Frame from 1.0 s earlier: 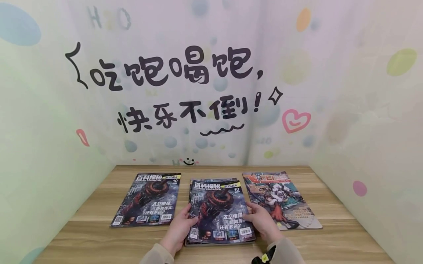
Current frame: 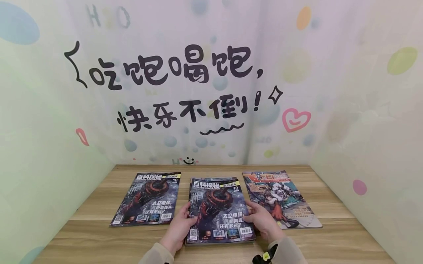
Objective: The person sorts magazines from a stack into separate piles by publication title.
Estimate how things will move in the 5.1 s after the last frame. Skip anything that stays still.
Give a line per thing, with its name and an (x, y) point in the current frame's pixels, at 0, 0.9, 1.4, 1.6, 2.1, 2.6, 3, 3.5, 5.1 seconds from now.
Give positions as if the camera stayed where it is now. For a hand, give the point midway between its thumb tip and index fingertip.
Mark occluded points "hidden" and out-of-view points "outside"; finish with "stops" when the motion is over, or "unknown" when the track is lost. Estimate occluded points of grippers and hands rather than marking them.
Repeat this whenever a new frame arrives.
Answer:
dark blue science magazine: (219, 210) (217, 205) (207, 203) (200, 203) (183, 201) (167, 202) (156, 204) (149, 209) (144, 211)
left hand: (193, 209) (190, 206) (180, 204) (174, 204) (158, 203) (142, 204) (131, 207) (124, 210) (123, 208)
right hand: (244, 210) (242, 205) (231, 202) (226, 202) (210, 200) (194, 201) (182, 202) (174, 206) (169, 213)

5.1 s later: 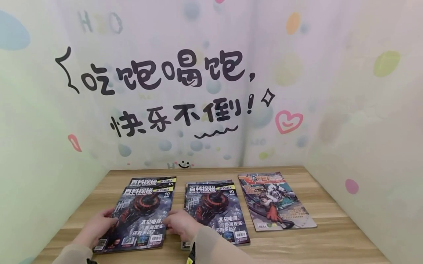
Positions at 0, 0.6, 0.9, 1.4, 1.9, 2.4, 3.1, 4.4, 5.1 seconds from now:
left hand: (117, 214) (149, 204) (168, 206) (185, 209) (196, 211) (196, 217) (187, 220) (188, 216) (188, 215)
right hand: (164, 217) (184, 213) (197, 210) (220, 204) (232, 205) (237, 210) (238, 214) (240, 212) (240, 208)

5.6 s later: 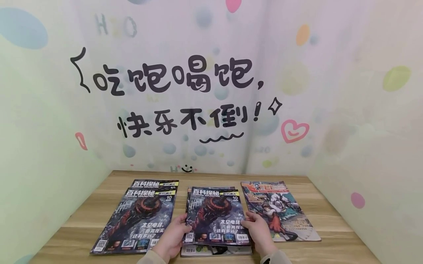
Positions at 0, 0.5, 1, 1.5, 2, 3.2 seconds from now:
dark blue science magazine: (216, 215) (215, 214) (215, 215) (215, 214) (214, 212) (194, 207)
left hand: (189, 220) (189, 220) (188, 219) (188, 219) (186, 216) (166, 212)
right hand: (243, 216) (244, 215) (242, 219) (242, 218) (240, 216) (221, 210)

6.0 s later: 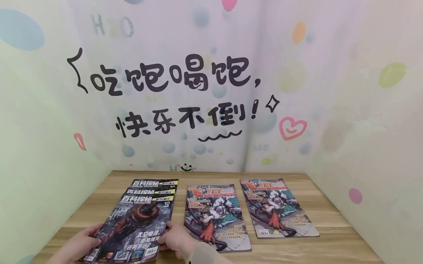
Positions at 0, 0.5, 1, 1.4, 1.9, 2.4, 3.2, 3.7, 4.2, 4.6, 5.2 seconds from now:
right hand: (160, 231) (159, 232) (163, 229) (178, 224) (207, 213) (229, 210) (235, 214) stops

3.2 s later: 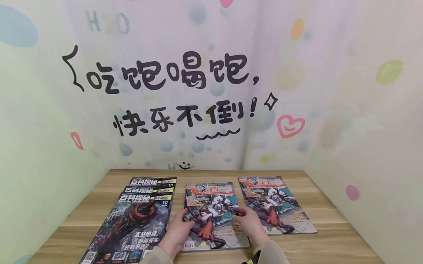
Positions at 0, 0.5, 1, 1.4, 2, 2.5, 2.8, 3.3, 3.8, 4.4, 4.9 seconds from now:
colorful comic magazine with orange title: (213, 214) (213, 214) (212, 214) (213, 214) (212, 213) (213, 210) (214, 208) (214, 207) (215, 206) (220, 207) (232, 207)
left hand: (189, 215) (187, 218) (186, 221) (185, 221) (186, 216) (186, 216) (186, 215) (186, 215) (187, 213) (193, 213) (204, 215)
right hand: (234, 212) (235, 212) (236, 214) (236, 215) (236, 213) (237, 212) (238, 209) (239, 209) (239, 207) (245, 208) (257, 208)

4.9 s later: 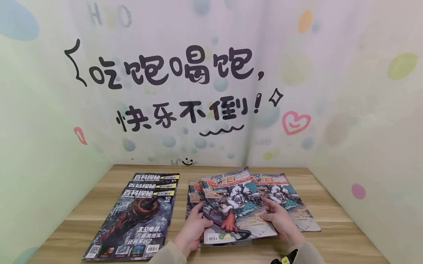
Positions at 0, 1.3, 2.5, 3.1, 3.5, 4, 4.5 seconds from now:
colorful comic magazine with orange title: (235, 204) (278, 205) (281, 212) stops
left hand: (207, 212) (251, 210) (261, 221) (265, 222) (258, 217) (240, 210) (217, 206)
right hand: (260, 205) (303, 210) (308, 214) unknown

